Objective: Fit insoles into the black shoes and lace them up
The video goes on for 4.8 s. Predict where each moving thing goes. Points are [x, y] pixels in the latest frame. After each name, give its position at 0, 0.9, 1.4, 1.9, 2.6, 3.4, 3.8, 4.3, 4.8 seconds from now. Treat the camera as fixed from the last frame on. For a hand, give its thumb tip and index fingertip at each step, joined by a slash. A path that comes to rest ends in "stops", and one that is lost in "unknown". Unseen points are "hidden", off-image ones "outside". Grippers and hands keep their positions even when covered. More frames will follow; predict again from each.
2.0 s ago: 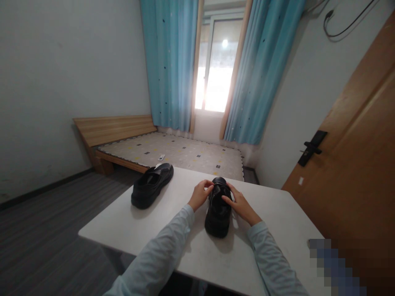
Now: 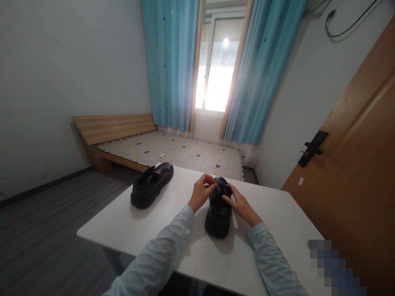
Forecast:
black shoelace: [219, 187] [212, 185] [207, 179] [208, 178] [218, 189] [219, 189] [210, 186] [208, 189] [228, 188]
left hand: [216, 184]/[213, 182] [206, 186]/[205, 185] [197, 172]/[197, 172] [197, 172]/[197, 170] [209, 182]/[214, 178] [216, 188]/[213, 189] [205, 178]/[202, 184] [199, 174]/[195, 173] [216, 197]/[226, 185]
right hand: [224, 196]/[225, 182] [224, 196]/[226, 182] [225, 196]/[227, 182] [225, 197]/[227, 182] [231, 190]/[227, 187] [231, 192]/[229, 191] [232, 193]/[229, 192] [233, 192]/[230, 192] [234, 191]/[233, 191]

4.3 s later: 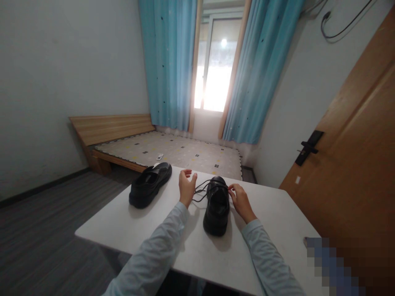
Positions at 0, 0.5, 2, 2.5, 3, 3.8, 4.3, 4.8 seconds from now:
black leather shoe: [216, 207] [215, 208] [216, 208] [219, 209] [217, 209] [215, 208] [212, 210] [214, 216]
black shoelace: [206, 188] [225, 186] [250, 192] [244, 195] [263, 189] [286, 191] [273, 173] [219, 172]
left hand: [196, 174]/[193, 172] [214, 196]/[223, 184] [214, 196]/[220, 180] [215, 196]/[221, 180] [214, 196]/[220, 181] [214, 196]/[218, 181] [215, 194]/[219, 181] [218, 194]/[221, 200]
right hand: [230, 190]/[228, 191] [231, 189]/[230, 190] [273, 178]/[273, 180] [241, 199]/[246, 198] [265, 179]/[264, 183] [323, 183]/[310, 187] [313, 146]/[295, 158] [229, 148]/[226, 157]

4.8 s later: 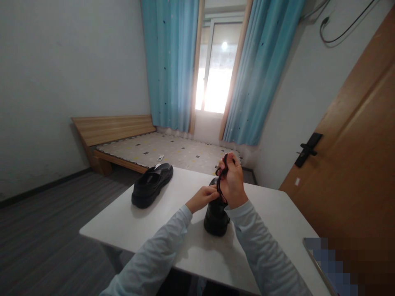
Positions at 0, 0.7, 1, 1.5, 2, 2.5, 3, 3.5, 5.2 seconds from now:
black leather shoe: [216, 211] [216, 211] [216, 211] [216, 211] [216, 211] [223, 213] stops
black shoelace: [222, 173] [214, 175] [201, 182] [202, 184] [194, 177] [185, 174] [173, 183] [174, 190] [174, 190]
left hand: [220, 194]/[222, 200] [204, 174]/[208, 182] [196, 170]/[201, 174] [210, 179]/[204, 176] [198, 174]/[192, 163] [184, 180]/[188, 173] [181, 187]/[183, 187] [216, 190]/[218, 192] unknown
right hand: [231, 150]/[227, 159] [234, 156]/[230, 164] [202, 175]/[199, 180] [213, 180]/[206, 175] [226, 187]/[224, 187] [227, 193]/[225, 203] [228, 197]/[226, 207] [229, 200]/[225, 202] [233, 200]/[228, 196]

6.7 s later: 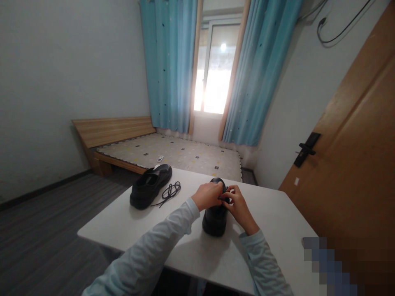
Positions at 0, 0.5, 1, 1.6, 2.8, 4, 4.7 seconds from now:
black leather shoe: [215, 213] [216, 215] [216, 216] [217, 216] [215, 214] [209, 228] [210, 212]
dark gray insole: hidden hidden [224, 198] [226, 198] [223, 183] [200, 206] [169, 189]
left hand: [219, 201]/[220, 193] [218, 202]/[219, 195] [219, 198]/[221, 197] [223, 196]/[224, 193] [220, 162]/[224, 162] [193, 209]/[195, 197] [164, 193]/[167, 187]
right hand: [223, 201]/[219, 198] [225, 200]/[223, 199] [220, 200]/[223, 197] [218, 201]/[224, 195] [222, 196]/[223, 194] [221, 194]/[220, 183] [219, 198]/[214, 196]

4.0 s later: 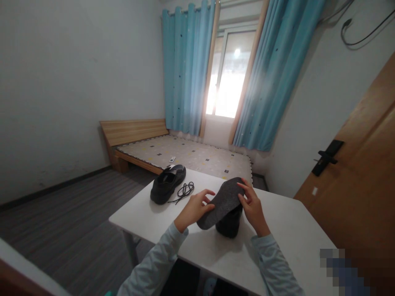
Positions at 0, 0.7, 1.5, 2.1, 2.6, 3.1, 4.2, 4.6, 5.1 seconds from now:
black leather shoe: [229, 223] [229, 209] [232, 209] [232, 199] [232, 201] [231, 200] [194, 185] stops
dark gray insole: [222, 202] [190, 186] [191, 187] [188, 191] stops
left hand: [214, 205]/[215, 195] [185, 190]/[187, 185] [188, 194]/[184, 191] [246, 231]/[245, 211] [237, 224]/[238, 214] [232, 219]/[237, 207] [192, 198]/[196, 190] [189, 201]/[194, 192] [189, 202]/[193, 192]
right hand: [239, 194]/[238, 184] [237, 197]/[232, 195] [249, 197]/[241, 195] [248, 199]/[241, 196] [249, 199]/[241, 195] [248, 198]/[242, 193] [243, 201]/[237, 199] [242, 201]/[236, 200] [238, 205]/[232, 205]

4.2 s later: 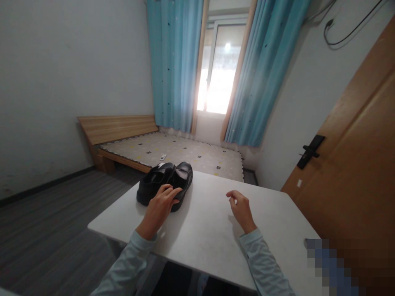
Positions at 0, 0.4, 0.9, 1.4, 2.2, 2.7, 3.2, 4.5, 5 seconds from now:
black leather shoe: [180, 184] [179, 186] [179, 187] [181, 188] [177, 191] [177, 191] [179, 190] [210, 191] [229, 199]
left hand: [178, 199]/[182, 190] [176, 202]/[180, 192] [175, 203]/[179, 192] [176, 202]/[180, 190] [221, 219]/[226, 215] [219, 216]/[222, 213] [170, 197]/[174, 183] [206, 213]/[212, 207] [229, 225]/[232, 219]
right hand: [232, 198]/[226, 197] [231, 199]/[225, 198] [227, 203]/[221, 203] [224, 205]/[219, 205] [221, 208]/[223, 215] [223, 209]/[223, 212] [225, 208]/[223, 207] [235, 203]/[231, 201] [245, 197]/[242, 194]

